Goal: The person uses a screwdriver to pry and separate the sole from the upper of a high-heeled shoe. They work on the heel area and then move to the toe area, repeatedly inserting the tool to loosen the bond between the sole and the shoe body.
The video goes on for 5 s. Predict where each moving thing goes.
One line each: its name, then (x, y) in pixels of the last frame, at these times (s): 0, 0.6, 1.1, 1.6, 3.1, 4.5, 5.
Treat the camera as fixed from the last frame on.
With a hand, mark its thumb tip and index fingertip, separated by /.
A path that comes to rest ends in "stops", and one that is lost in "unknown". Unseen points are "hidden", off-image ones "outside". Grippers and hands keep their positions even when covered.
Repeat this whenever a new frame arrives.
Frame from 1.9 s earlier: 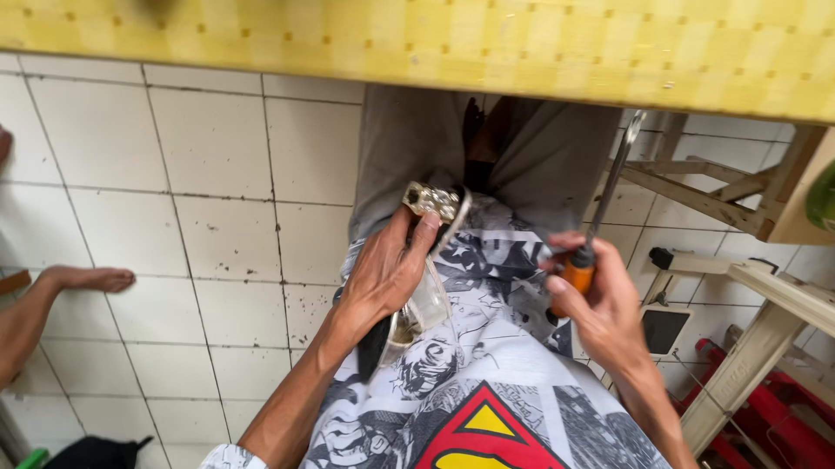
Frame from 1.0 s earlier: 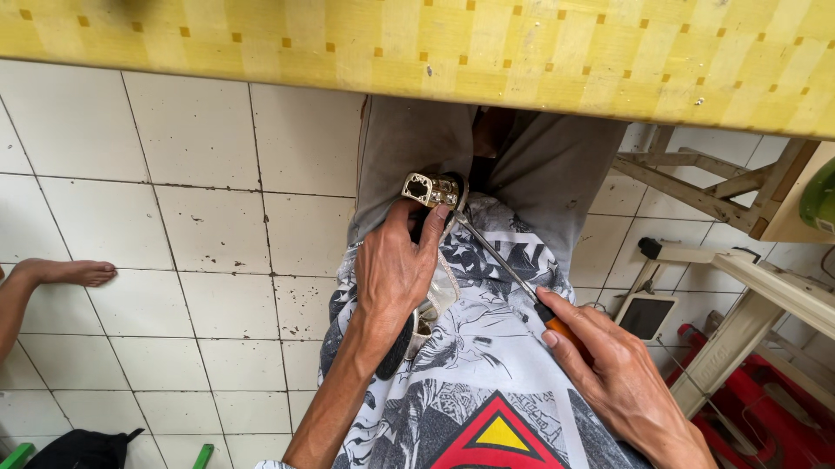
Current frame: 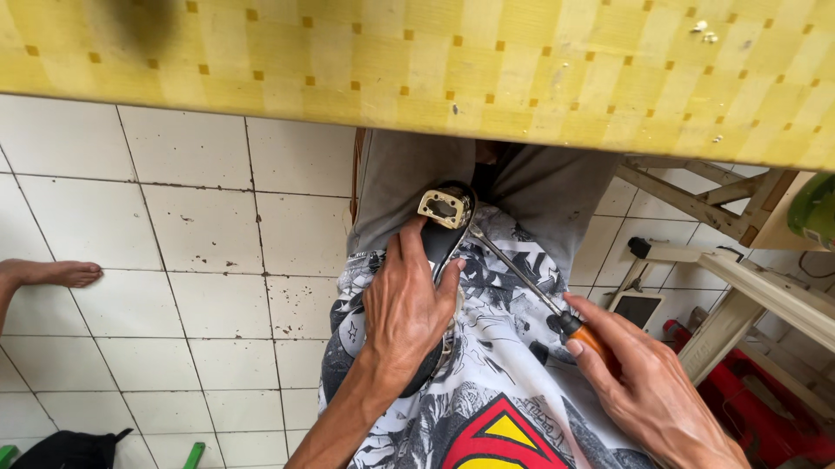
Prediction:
orange-handled screwdriver: (551, 306) (545, 302) (551, 295) (549, 292) (518, 302) (545, 296) (586, 286)
left hand: (460, 263)/(423, 221) (455, 252)/(419, 213) (458, 251)/(427, 212) (461, 249)/(428, 211) (464, 238)/(427, 204) (486, 306)/(421, 235) (450, 292)/(420, 241)
right hand: (574, 345)/(563, 298) (571, 346)/(558, 300) (575, 331)/(559, 292) (570, 328)/(557, 284) (528, 345)/(527, 296) (560, 348)/(546, 289) (617, 330)/(599, 278)

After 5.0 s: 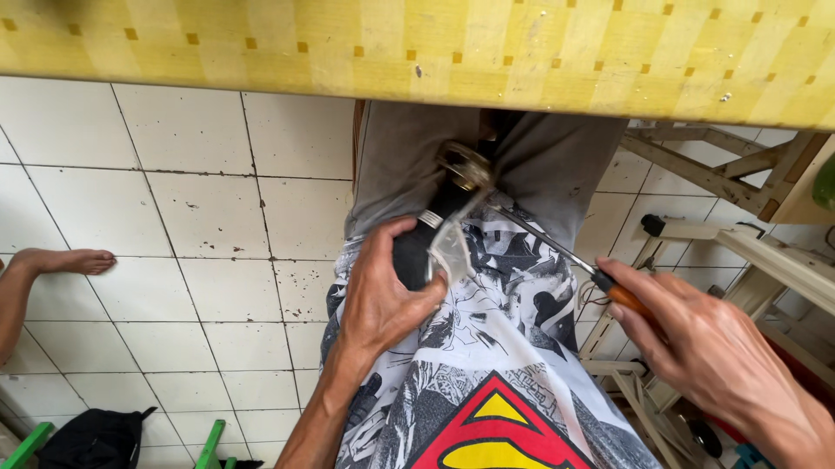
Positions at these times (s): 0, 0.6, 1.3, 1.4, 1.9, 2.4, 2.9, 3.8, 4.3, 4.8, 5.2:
high-heeled sandal with black sole and gold heel: (436, 224) (434, 221) (424, 222) (423, 219) (420, 226) (411, 237) (408, 192) (405, 177) (413, 179) (416, 166) (417, 166)
orange-handled screwdriver: (587, 268) (559, 285) (550, 257) (544, 262) (544, 269) (555, 282) (521, 280) (514, 292) (517, 307) (551, 282) (556, 278)
left hand: (442, 276)/(411, 223) (440, 275)/(407, 217) (425, 276)/(397, 208) (424, 274)/(398, 207) (421, 284)/(396, 205) (389, 306)/(360, 221) (398, 264)/(359, 222) (404, 260)/(379, 243) (447, 229)/(433, 190) (409, 226)/(416, 202) (442, 236)/(426, 211)
right hand: (619, 315)/(602, 259) (593, 332)/(571, 282) (586, 292)/(560, 251) (569, 297)/(545, 256) (575, 298)/(545, 263) (586, 315)/(554, 276) (536, 318)/(527, 268) (530, 338)/(521, 283) (536, 358)/(524, 298) (596, 316)/(552, 265) (601, 311)/(554, 265)

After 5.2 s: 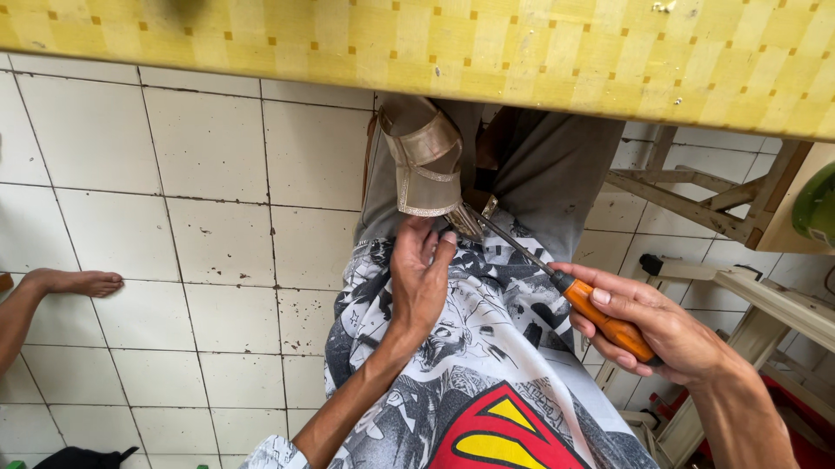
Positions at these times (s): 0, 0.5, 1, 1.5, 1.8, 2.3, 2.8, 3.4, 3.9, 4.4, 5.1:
high-heeled sandal with black sole and gold heel: (428, 176) (429, 175) (431, 172) (423, 193) (415, 184) (444, 181) (443, 178) (440, 176) stops
orange-handled screwdriver: (553, 275) (560, 280) (574, 268) (534, 293) (532, 310) (554, 295) (543, 298) (529, 295) (527, 292) (524, 286) (515, 291)
left hand: (449, 237)/(434, 218) (437, 235)/(441, 198) (435, 238)/(436, 202) (464, 238)/(450, 213) (448, 211)/(460, 229) (472, 205)/(482, 226) (469, 199)/(482, 223) (469, 197)/(480, 220) (473, 196)/(484, 218) (466, 197)/(480, 217) (466, 196)/(478, 216)
right hand: (595, 302)/(552, 266) (601, 306)/(555, 269) (623, 290)/(574, 258) (557, 331)/(534, 280) (548, 357)/(534, 300) (576, 332)/(561, 287) (560, 331)/(548, 293) (543, 332)/(539, 293) (537, 325)/(534, 289) (532, 326)/(538, 284) (525, 323)/(519, 284)

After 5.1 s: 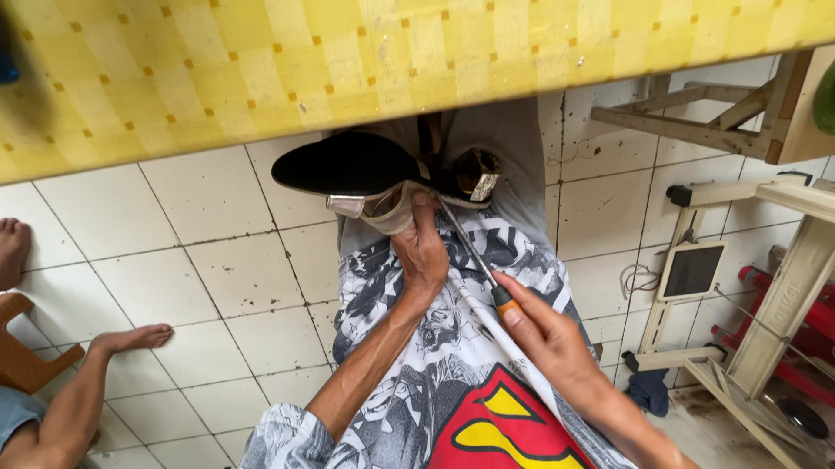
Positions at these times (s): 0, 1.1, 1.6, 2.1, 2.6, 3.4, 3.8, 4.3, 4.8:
orange-handled screwdriver: (493, 283) (509, 280) (498, 278) (508, 279) (506, 288) (493, 283) (484, 279) (480, 276) (479, 268)
right hand: (507, 315)/(497, 274) (526, 319)/(517, 273) (508, 306)/(499, 265) (519, 306)/(508, 267) (527, 325)/(513, 277) (507, 314)/(496, 270) (494, 316)/(491, 269) (493, 309)/(485, 264) (492, 305)/(487, 261)

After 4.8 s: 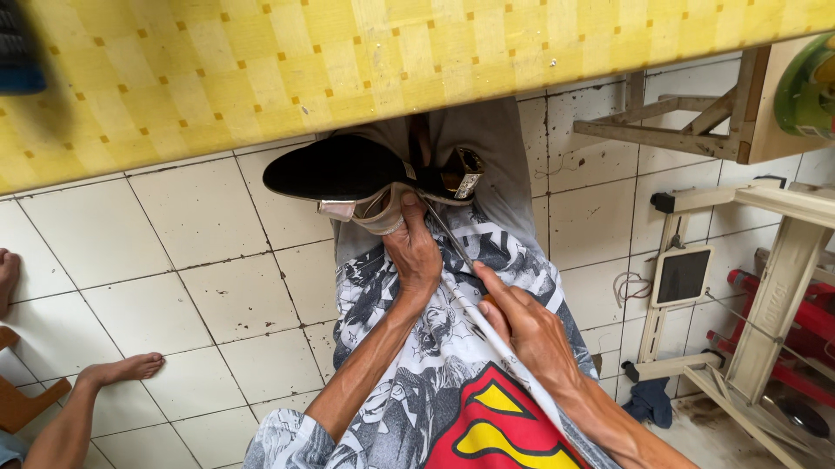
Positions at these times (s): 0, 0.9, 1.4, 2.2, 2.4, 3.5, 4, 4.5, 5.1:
high-heeled sandal with black sole and gold heel: (376, 179) (379, 183) (379, 183) (373, 179) (374, 178) (372, 178) (379, 185) (377, 185) (447, 265)
orange-handled screwdriver: (474, 268) (495, 277) (489, 282) (473, 277) (475, 269) (493, 260) (498, 269) (499, 270) (580, 311)
left hand: (406, 196)/(427, 205) (407, 204)/(433, 214) (408, 203)/(432, 216) (405, 194)/(427, 206) (405, 194)/(426, 208) (402, 194)/(425, 204) (440, 236)/(448, 239) (425, 244)/(398, 209) (461, 282)/(426, 233)
right hand: (487, 304)/(480, 262) (511, 310)/(497, 265) (504, 314)/(493, 271) (488, 304)/(475, 262) (490, 304)/(482, 260) (509, 291)/(490, 249) (519, 299)/(501, 262) (518, 296)/(497, 259) (615, 342)/(585, 299)

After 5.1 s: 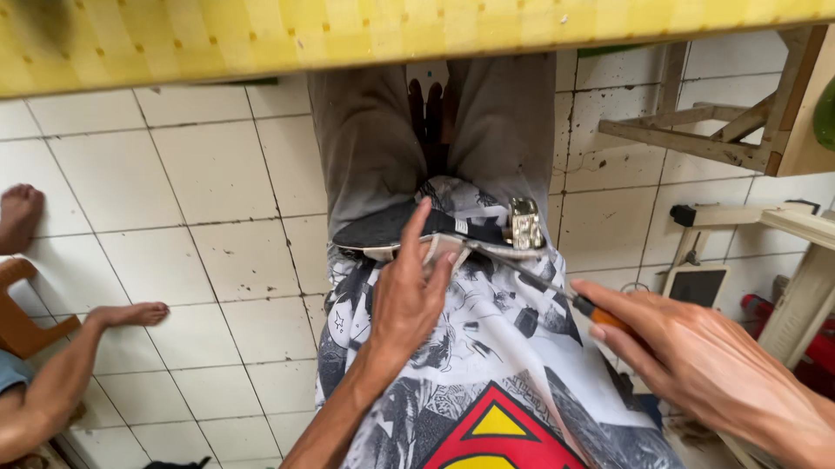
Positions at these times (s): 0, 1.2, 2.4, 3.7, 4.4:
high-heeled sandal with black sole and gold heel: (437, 234) (432, 217) stops
orange-handled screwdriver: (568, 296) (532, 288) (555, 293) (560, 296) (566, 294)
left hand: (450, 254)/(420, 200) (451, 234)/(423, 193) (461, 231)/(428, 183) (459, 227)/(430, 178) (460, 224)/(433, 180)
right hand: (599, 330)/(575, 285) (550, 329)/(537, 278) (576, 336)/(560, 289) (585, 336)/(565, 291) (586, 334)/(568, 283)

